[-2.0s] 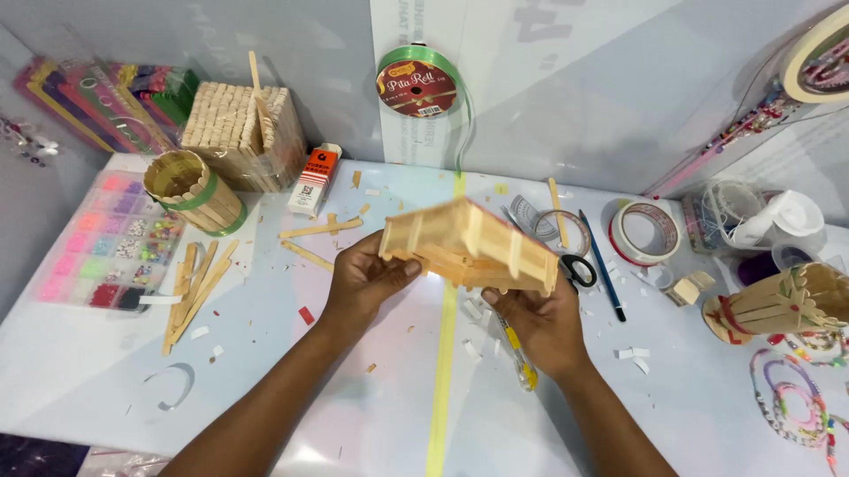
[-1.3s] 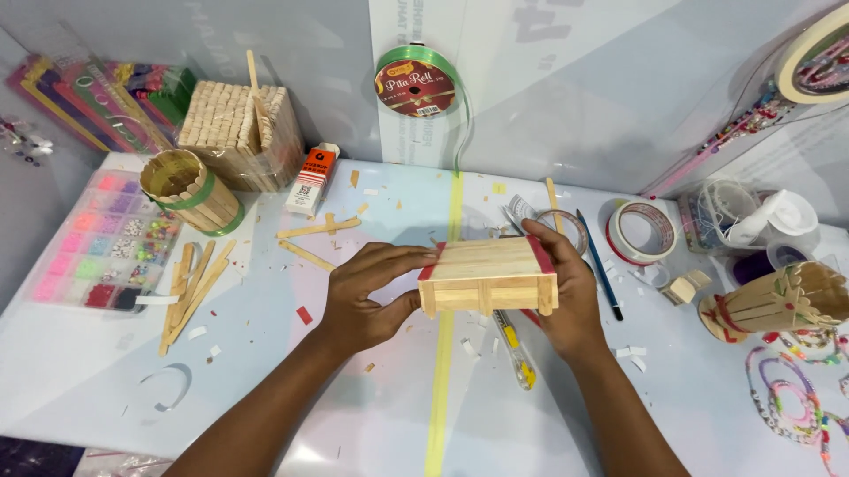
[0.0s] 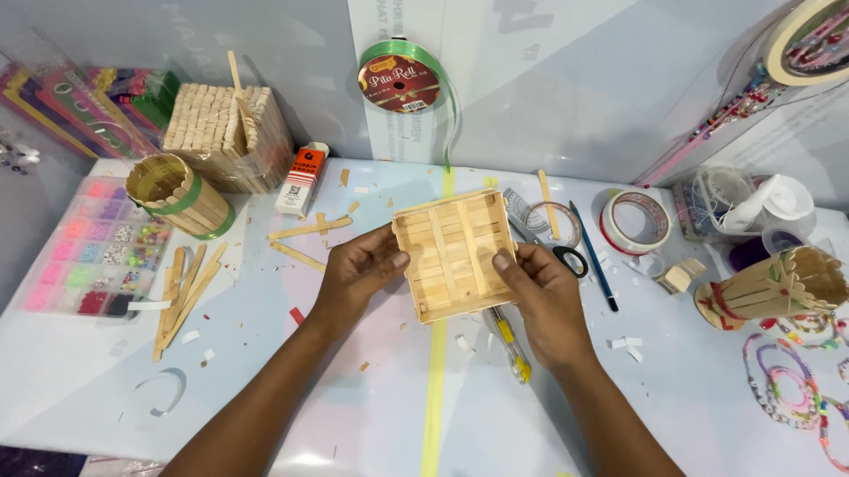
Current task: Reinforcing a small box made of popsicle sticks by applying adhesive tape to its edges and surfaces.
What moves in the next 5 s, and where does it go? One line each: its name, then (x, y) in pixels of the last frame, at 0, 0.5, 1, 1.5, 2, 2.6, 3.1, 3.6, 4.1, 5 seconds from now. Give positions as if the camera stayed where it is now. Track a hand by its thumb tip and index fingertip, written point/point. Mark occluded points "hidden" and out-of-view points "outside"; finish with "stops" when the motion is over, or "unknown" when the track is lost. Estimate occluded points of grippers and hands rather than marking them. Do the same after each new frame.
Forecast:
popsicle stick box with red edges: (455, 256) (457, 262) (460, 268) (459, 261) (453, 254) (462, 252) (460, 261) (447, 268) (462, 276) (467, 268)
left hand: (418, 255)/(421, 219) (397, 249)/(399, 209) (403, 260)/(402, 221) (395, 249)/(394, 213) (377, 232)/(397, 225) (416, 263)/(417, 235) (402, 256)/(415, 233) (383, 255)/(411, 218) (393, 267)/(414, 237) (429, 322)/(402, 212)
right hand: (499, 257)/(497, 250) (506, 250)/(486, 268) (506, 240)/(490, 269) (505, 247)/(489, 280) (499, 262)/(478, 290) (467, 278)/(461, 304) (452, 314)/(448, 310) (482, 334)/(478, 268) (526, 367)/(526, 207) (514, 321)/(520, 211)

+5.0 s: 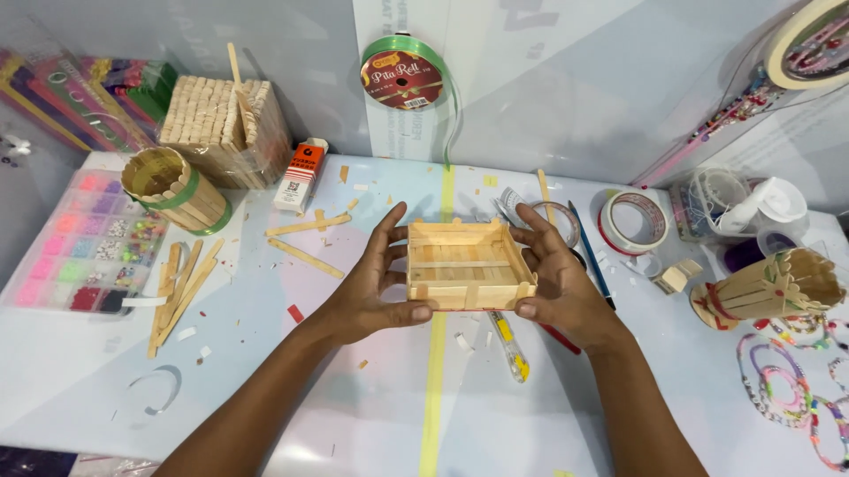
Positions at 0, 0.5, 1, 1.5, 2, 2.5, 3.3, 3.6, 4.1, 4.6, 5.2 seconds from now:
popsicle stick box with red edges: (468, 265) (464, 269) (466, 271) (462, 266) (467, 262) (459, 265) (460, 266) (458, 266) (440, 242) (401, 280) (413, 276)
red popsicle stick: (556, 335) (556, 335) (556, 335) (556, 335) (556, 335) (556, 335) (556, 335) (556, 335) (556, 335) (556, 335) (540, 319)
left hand: (430, 319)/(402, 208) (432, 328)/(399, 201) (434, 331)/(398, 201) (432, 327)/(392, 199) (450, 372)/(388, 203) (416, 269)/(414, 221) (415, 269)/(418, 222) (413, 267)/(415, 216) (346, 218)/(350, 184) (339, 211)/(336, 179) (428, 298)/(423, 298)
right hand: (514, 318)/(521, 208) (508, 334)/(510, 214) (511, 335)/(516, 217) (510, 324)/(519, 212) (532, 256)/(512, 238) (515, 256)/(498, 236) (516, 261)/(502, 233) (514, 262)/(503, 231) (477, 287)/(495, 248) (418, 332)/(421, 320) (555, 334)/(554, 334)

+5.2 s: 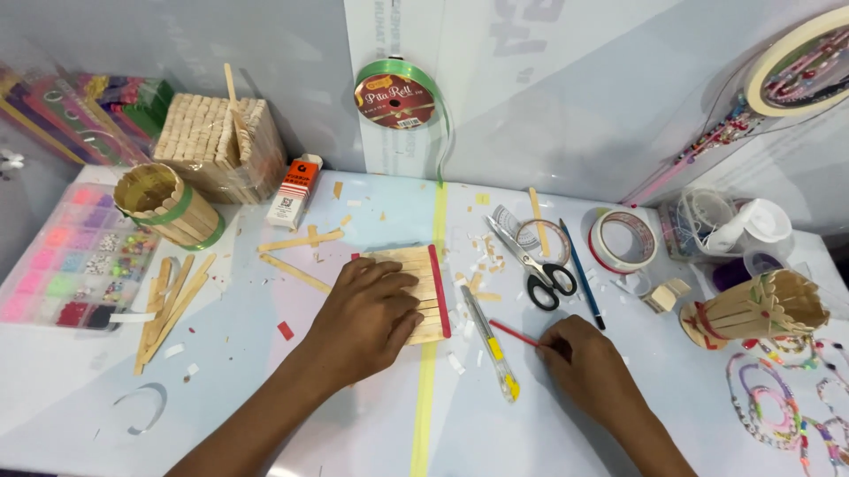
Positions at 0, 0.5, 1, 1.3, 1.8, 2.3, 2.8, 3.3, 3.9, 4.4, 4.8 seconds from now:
popsicle stick box with red edges: (402, 294) (403, 295) (396, 297) (395, 296) (395, 296) (395, 296) (395, 296) (395, 296) (398, 298) (401, 338) (409, 346)
red popsicle stick: (527, 339) (560, 219) (577, 216) (549, 289) (506, 365) (508, 402) (556, 318) (541, 348) hidden hidden hidden
thin roll of white tape: (543, 244) (547, 243) (566, 230) (538, 288) (503, 356) (489, 391) (420, 427) (457, 414) (496, 329) (490, 309) (444, 321)
left hand: (416, 316)/(411, 316) (412, 297)/(413, 294) (402, 285)/(406, 278) (412, 288)/(421, 255) (464, 379)/(447, 403) (476, 395)/(480, 349) (413, 386)/(422, 389) (459, 386)/(458, 372) (392, 295)/(385, 255) (366, 302)/(361, 268) (423, 317)/(434, 304)
right hand: (544, 352)/(543, 352) (557, 235)/(562, 222) (584, 210)/(592, 204) (574, 270)/(564, 275) (521, 337)/(540, 358) (519, 366)/(514, 375) (556, 334)/(560, 352) (493, 389)/(472, 366) (519, 365)/(504, 337) (509, 343)/(494, 317) (468, 346)/(450, 314)

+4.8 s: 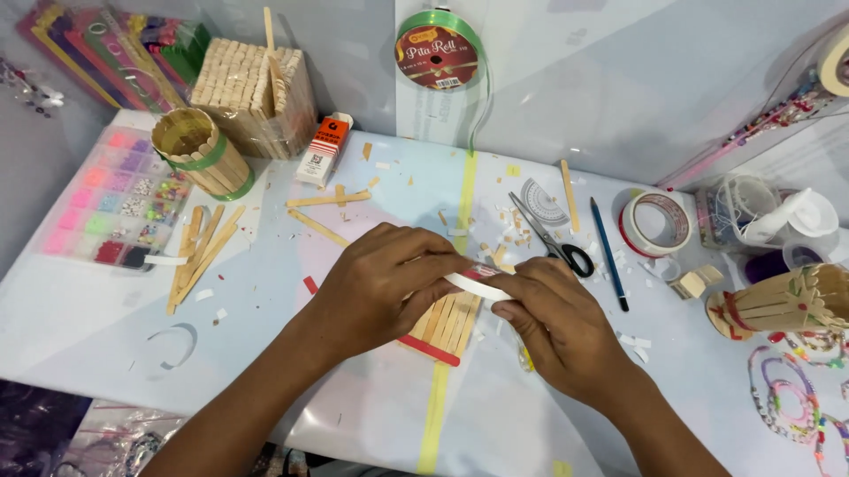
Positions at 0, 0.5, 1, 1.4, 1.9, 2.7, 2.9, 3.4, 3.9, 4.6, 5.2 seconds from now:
thin roll of white tape: (482, 281) (488, 274) (501, 289) (494, 287) (490, 292) (484, 291) (479, 291) (494, 303) (521, 318) (515, 329) (509, 333)
left hand: (456, 277)/(469, 264) (445, 269)/(452, 256) (472, 276)/(490, 269) (468, 289)/(479, 258) (461, 290)/(469, 265) (443, 289)/(444, 290) (438, 288)/(436, 294) (424, 282)/(420, 295) (396, 280)/(396, 293) (380, 276)/(381, 287) (379, 276)/(376, 286)
right hand: (502, 308)/(485, 276) (528, 299)/(518, 267) (502, 305)/(498, 272) (506, 309)/(501, 282) (509, 315)/(510, 290) (471, 307)/(476, 287) (465, 307)/(468, 288) (470, 309)/(470, 282) (489, 322)/(488, 295) (488, 325)/(492, 312) (484, 327)/(485, 310)

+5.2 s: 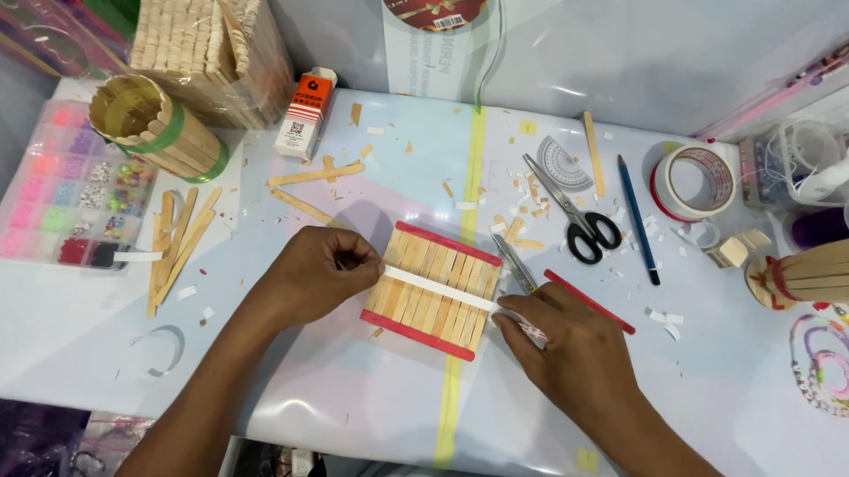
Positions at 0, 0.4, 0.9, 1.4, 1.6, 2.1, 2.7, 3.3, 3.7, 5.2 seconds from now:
left hand: (379, 267)/(376, 280) (378, 266)/(376, 278) (378, 266)/(375, 278) (378, 264)/(374, 279) (377, 265)/(372, 279) (373, 266)/(375, 279) (374, 267)/(371, 282) (375, 268)/(372, 280) (375, 269)/(371, 282) (401, 297)/(396, 238)

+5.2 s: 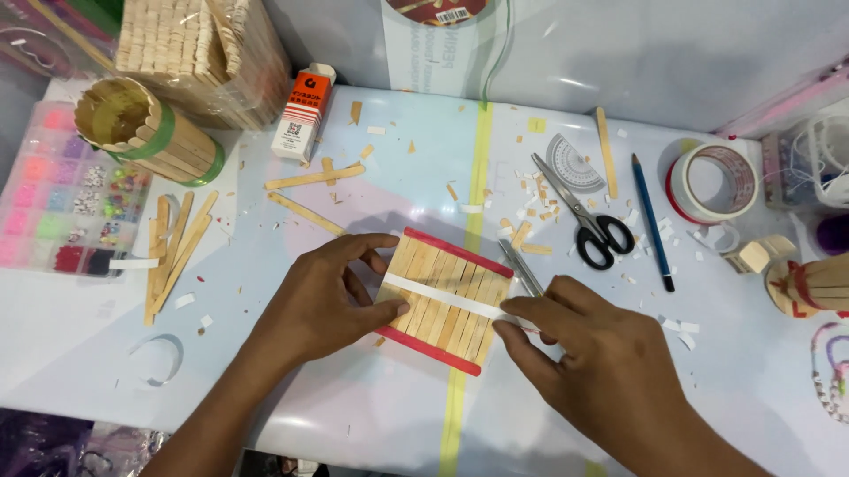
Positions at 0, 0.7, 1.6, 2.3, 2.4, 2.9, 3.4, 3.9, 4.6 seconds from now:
popsicle stick box with red edges: (440, 301) (428, 313) (430, 322) stops
thin roll of white tape: (537, 330) (482, 282) (516, 276) (514, 273) (516, 274) (534, 270) (566, 283) (561, 316) (558, 324)
left hand: (404, 309)/(398, 246) (386, 315)/(383, 236) (358, 257)/(369, 271) (356, 251)/(370, 276) (348, 244)/(368, 275) (352, 253)/(362, 269) (359, 255)/(364, 273) (360, 261)/(362, 279) (361, 268)/(363, 281)
right hand: (503, 320)/(506, 315) (429, 272)/(437, 262) (460, 284)/(458, 273) (459, 279)/(456, 269) (462, 278)/(462, 273) (475, 275)/(476, 267) (515, 297)/(515, 284) (522, 324)/(522, 311) (520, 326)/(522, 310)

